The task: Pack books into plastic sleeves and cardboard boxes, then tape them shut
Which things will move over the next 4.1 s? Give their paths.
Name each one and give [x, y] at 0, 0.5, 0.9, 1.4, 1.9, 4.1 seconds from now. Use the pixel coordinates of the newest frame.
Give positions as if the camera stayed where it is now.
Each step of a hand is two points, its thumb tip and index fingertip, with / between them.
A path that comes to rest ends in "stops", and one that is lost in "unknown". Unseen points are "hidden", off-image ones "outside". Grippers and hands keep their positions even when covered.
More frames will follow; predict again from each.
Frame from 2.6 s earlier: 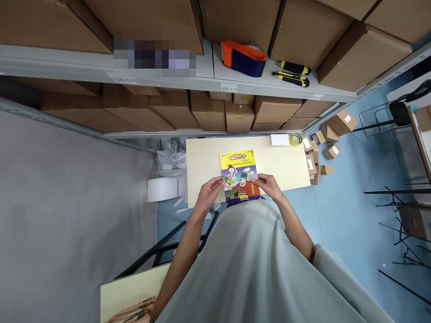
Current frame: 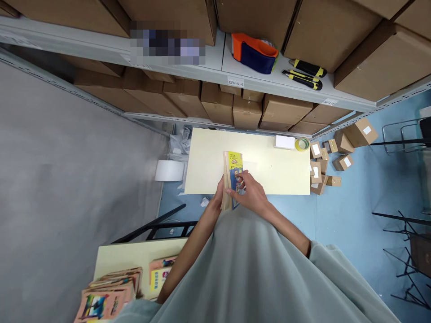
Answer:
yellow and purple cartoon book: [233, 178] [228, 176] [234, 176] [242, 172] [245, 173] [207, 146]
right hand: [228, 190]/[234, 176] [262, 174]/[257, 173] [259, 175]/[255, 174] [256, 177]/[254, 174] [257, 174]/[256, 173] [219, 157]/[221, 157]

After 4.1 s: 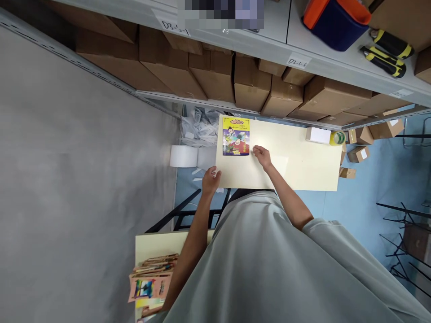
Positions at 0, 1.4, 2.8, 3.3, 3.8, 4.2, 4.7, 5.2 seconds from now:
yellow and purple cartoon book: [236, 136] [236, 136] [236, 136] [236, 136] [235, 135] [240, 134] [286, 137] [309, 164]
translucent white wrapping sheet: [251, 171] [272, 173] [273, 167] [269, 167] stops
left hand: [219, 171]/[217, 167] [233, 176]/[229, 176] [256, 167]/[253, 163] [233, 155]/[232, 150] [227, 138]/[223, 132] [231, 132]/[232, 128] [276, 141]/[274, 137] [303, 165]/[298, 161]
right hand: [252, 149]/[253, 148] [314, 171]/[315, 172] [306, 168]/[307, 163] [262, 161]/[260, 157] [245, 153]/[247, 155] [245, 153]/[246, 154] [279, 150]/[282, 144] [317, 168]/[313, 170]

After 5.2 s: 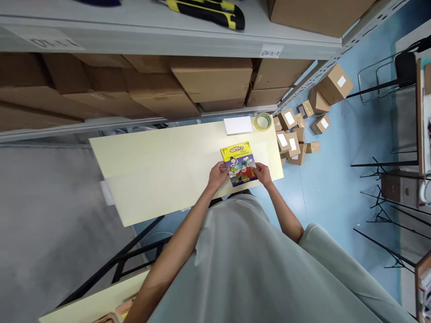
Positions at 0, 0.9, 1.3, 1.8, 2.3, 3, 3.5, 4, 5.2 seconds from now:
yellow and purple cartoon book: [240, 163] [251, 161] [251, 161] [252, 160] [252, 160] [235, 163] [226, 167] [226, 168] [202, 175]
translucent white wrapping sheet: [195, 181] [195, 181] [195, 181] [195, 181] [208, 176] [206, 174] [215, 172] [217, 171] [201, 177]
left hand: [231, 167]/[228, 163] [239, 165]/[240, 159] [240, 167]/[240, 163] [243, 170]/[243, 166] [243, 173]/[242, 167] [230, 170]/[232, 169] [214, 172]/[213, 172] [212, 173]/[213, 172] [186, 184]/[189, 181]
right hand: [249, 166]/[250, 167] [263, 165]/[263, 163] [268, 161]/[265, 161] [267, 160]/[266, 162] [267, 160]/[265, 162] [232, 173]/[234, 165] [239, 164]/[241, 163] [234, 167]/[237, 167] [214, 177]/[217, 174]

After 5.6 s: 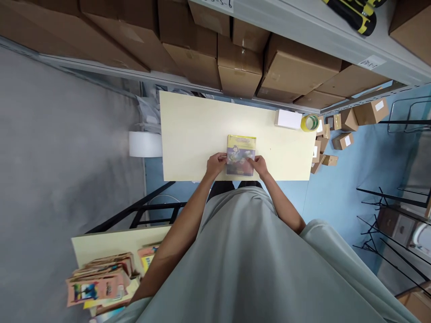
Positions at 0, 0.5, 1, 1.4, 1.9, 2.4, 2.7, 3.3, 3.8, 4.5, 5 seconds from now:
yellow and purple cartoon book: [240, 155] [248, 158] [282, 163] [272, 164] [253, 161] stops
translucent white wrapping sheet: [236, 157] [242, 158] [271, 162] [267, 164] [250, 160] [245, 161] [245, 161] [245, 161] [245, 161] [250, 162] [250, 162]
yellow and black utility knife: [352, 13] [352, 13] [352, 13] [352, 13] [352, 13] [352, 13] [352, 13] [330, 12] [251, 154] [238, 152] [237, 150]
left hand: [227, 160]/[227, 156] [232, 162]/[232, 158] [267, 168]/[266, 162] [259, 168]/[259, 163] [239, 165]/[239, 161] [231, 162]/[222, 140] [225, 174]/[222, 138] [227, 176]/[222, 139] [229, 175]/[223, 139] [229, 144]/[228, 145] [232, 143]/[227, 144]
right hand: [246, 157]/[252, 160] [252, 159]/[257, 165] [286, 164]/[291, 170] [270, 165]/[269, 167] [263, 163]/[264, 161] [269, 143]/[270, 139] [309, 78]/[308, 68] [335, 24]/[336, 4] [250, 155]/[252, 149] [235, 155]/[240, 151] [236, 155]/[239, 151]

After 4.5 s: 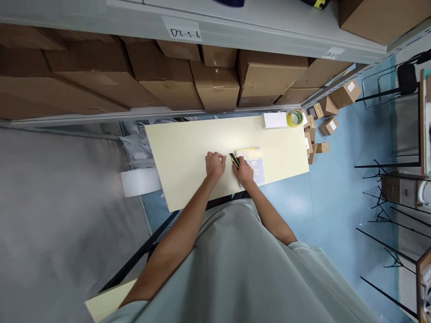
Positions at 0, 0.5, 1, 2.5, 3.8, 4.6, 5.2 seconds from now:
yellow and purple cartoon book: [251, 167] [251, 167] [251, 167] [251, 167] [251, 167] [255, 162] [264, 156]
translucent white wrapping sheet: [249, 168] [249, 168] [250, 168] [249, 168] [249, 168] [254, 162] [263, 156]
yellow and black utility knife: [235, 161] [234, 160] [234, 162] [241, 197] [291, 5] [306, 12] [306, 12]
left hand: [224, 157]/[223, 157] [228, 155]/[223, 157] [227, 155]/[223, 157] [227, 155]/[223, 157] [234, 182]/[232, 174] [247, 169]/[245, 175] [257, 168]/[250, 161]
right hand: [234, 165]/[237, 160] [235, 165]/[236, 160] [235, 167]/[236, 161] [244, 202]/[244, 197] [295, 12]/[287, 2] [264, 164]/[267, 164] [277, 165]/[275, 159]

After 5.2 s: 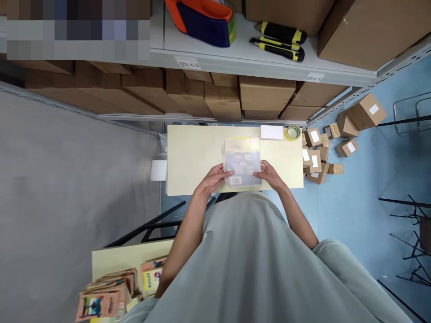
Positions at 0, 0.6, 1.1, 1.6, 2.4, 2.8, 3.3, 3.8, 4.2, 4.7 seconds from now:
yellow and purple cartoon book: [242, 162] [224, 173] [213, 171] [217, 170] [205, 163] [190, 170] [176, 149] [177, 146] [177, 149] [177, 149]
translucent white wrapping sheet: [242, 162] [221, 173] [212, 170] [217, 170] [205, 163] [190, 171] [177, 150] stops
left hand: [235, 172]/[235, 166] [204, 172]/[206, 174] [189, 168]/[195, 171] [208, 172]/[214, 168] [213, 179]/[213, 167] [179, 172]/[181, 169] [168, 158]/[170, 152] [168, 157]/[168, 151] [156, 199]/[156, 193] [143, 305]/[144, 296]
right hand: [252, 172]/[256, 167] [229, 173]/[232, 167] [220, 172]/[225, 164] [225, 168]/[234, 161] [210, 171]/[216, 169] [197, 167]/[204, 166] [182, 149]/[191, 149] unknown

